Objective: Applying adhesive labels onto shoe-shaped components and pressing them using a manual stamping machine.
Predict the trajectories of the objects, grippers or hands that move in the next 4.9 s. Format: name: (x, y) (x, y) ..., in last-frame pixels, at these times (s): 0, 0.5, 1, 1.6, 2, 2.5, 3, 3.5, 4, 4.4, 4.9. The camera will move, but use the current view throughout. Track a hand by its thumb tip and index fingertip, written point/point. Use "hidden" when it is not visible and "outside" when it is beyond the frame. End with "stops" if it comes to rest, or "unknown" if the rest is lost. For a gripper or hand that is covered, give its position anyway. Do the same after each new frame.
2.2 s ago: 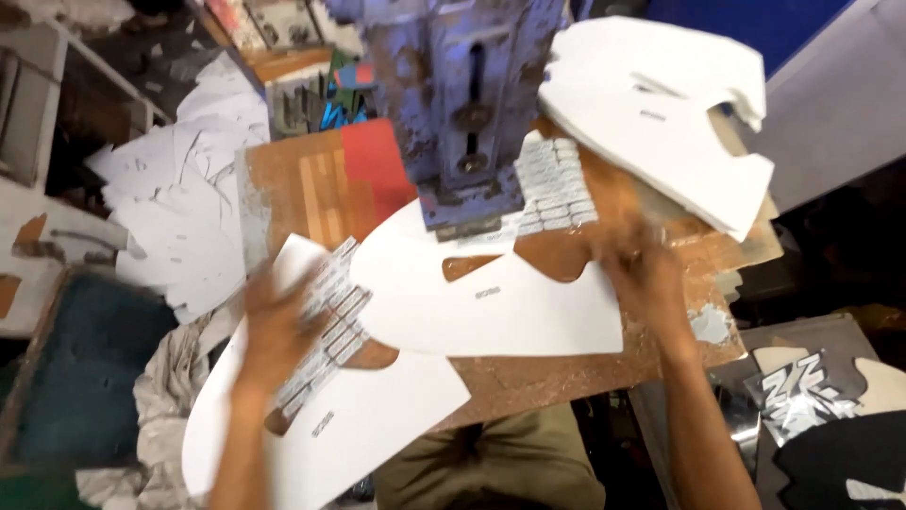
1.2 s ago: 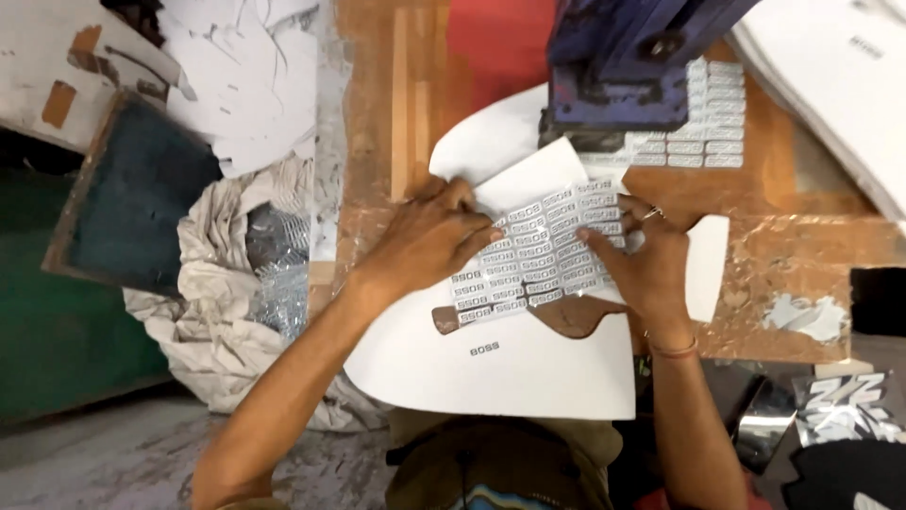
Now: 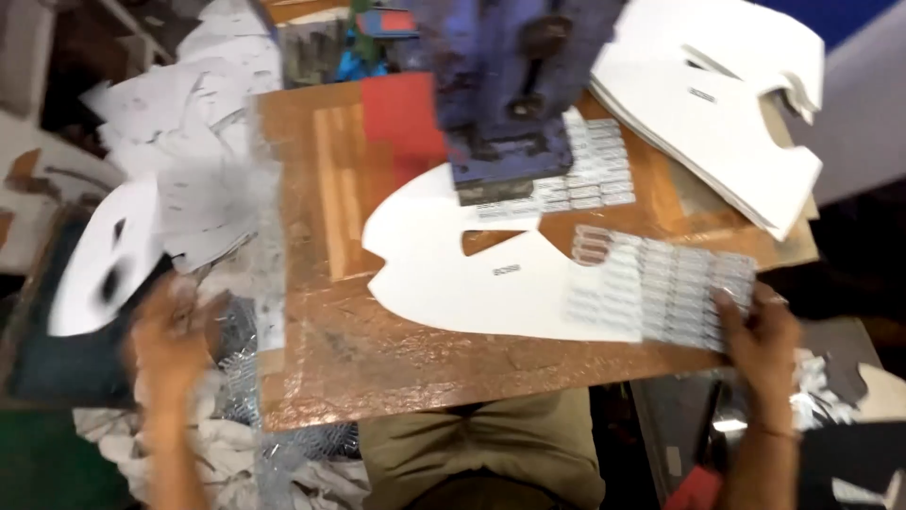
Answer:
clear BOSS label sheet: (661, 288) (698, 312) (698, 312) (698, 312) (698, 312) (775, 336) (573, 194) (569, 179) stops
white shoe upper: (481, 272) (491, 261) (320, 383) (308, 377) stops
clear BOSS label sheet: (569, 177) (537, 185) (323, 271) (308, 264) stops
white shoe upper: (704, 92) (690, 80) outside (521, 309) (504, 258) (497, 262) stops
left hand: (211, 311)/(182, 284) (434, 169)/(414, 154) (304, 318)/(264, 272) (484, 289)/(439, 204) (470, 224)/(423, 160) (500, 279)/(475, 217) (502, 280)/(473, 217) (504, 274)/(477, 216) stops
right hand: (723, 297)/(732, 294) (676, 172)/(710, 129) outside (560, 284)/(570, 229) (546, 231)/(562, 180) (816, 354)/(822, 350) (615, 206)/(615, 196) (604, 180)/(608, 172) (604, 182)/(606, 184) (605, 180)/(610, 176) (605, 178)/(608, 177)

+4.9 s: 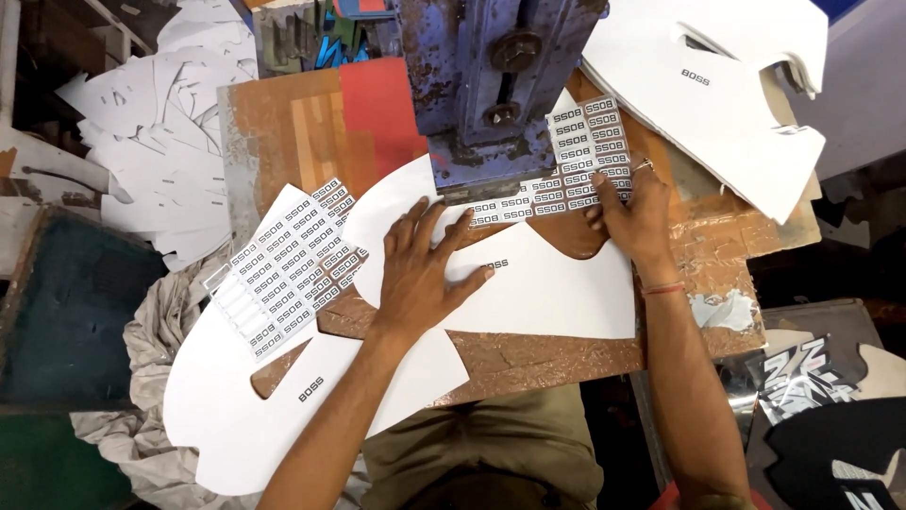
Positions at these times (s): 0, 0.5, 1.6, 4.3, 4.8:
white shoe upper: (294, 380) (294, 380) (440, 372) hidden hidden
clear BOSS label sheet: (286, 269) (286, 269) (435, 280) (633, 235) (633, 235)
black smartphone: (739, 394) (739, 394) (739, 394) (726, 404) (721, 376)
left hand: (491, 272)/(465, 214) (430, 271)/(404, 220) (393, 273)/(386, 296) unknown
right hand: (595, 172)/(599, 170) (613, 192)/(626, 179) (490, 293)/(503, 236) (696, 398)/(745, 415) (682, 391)/(736, 404)

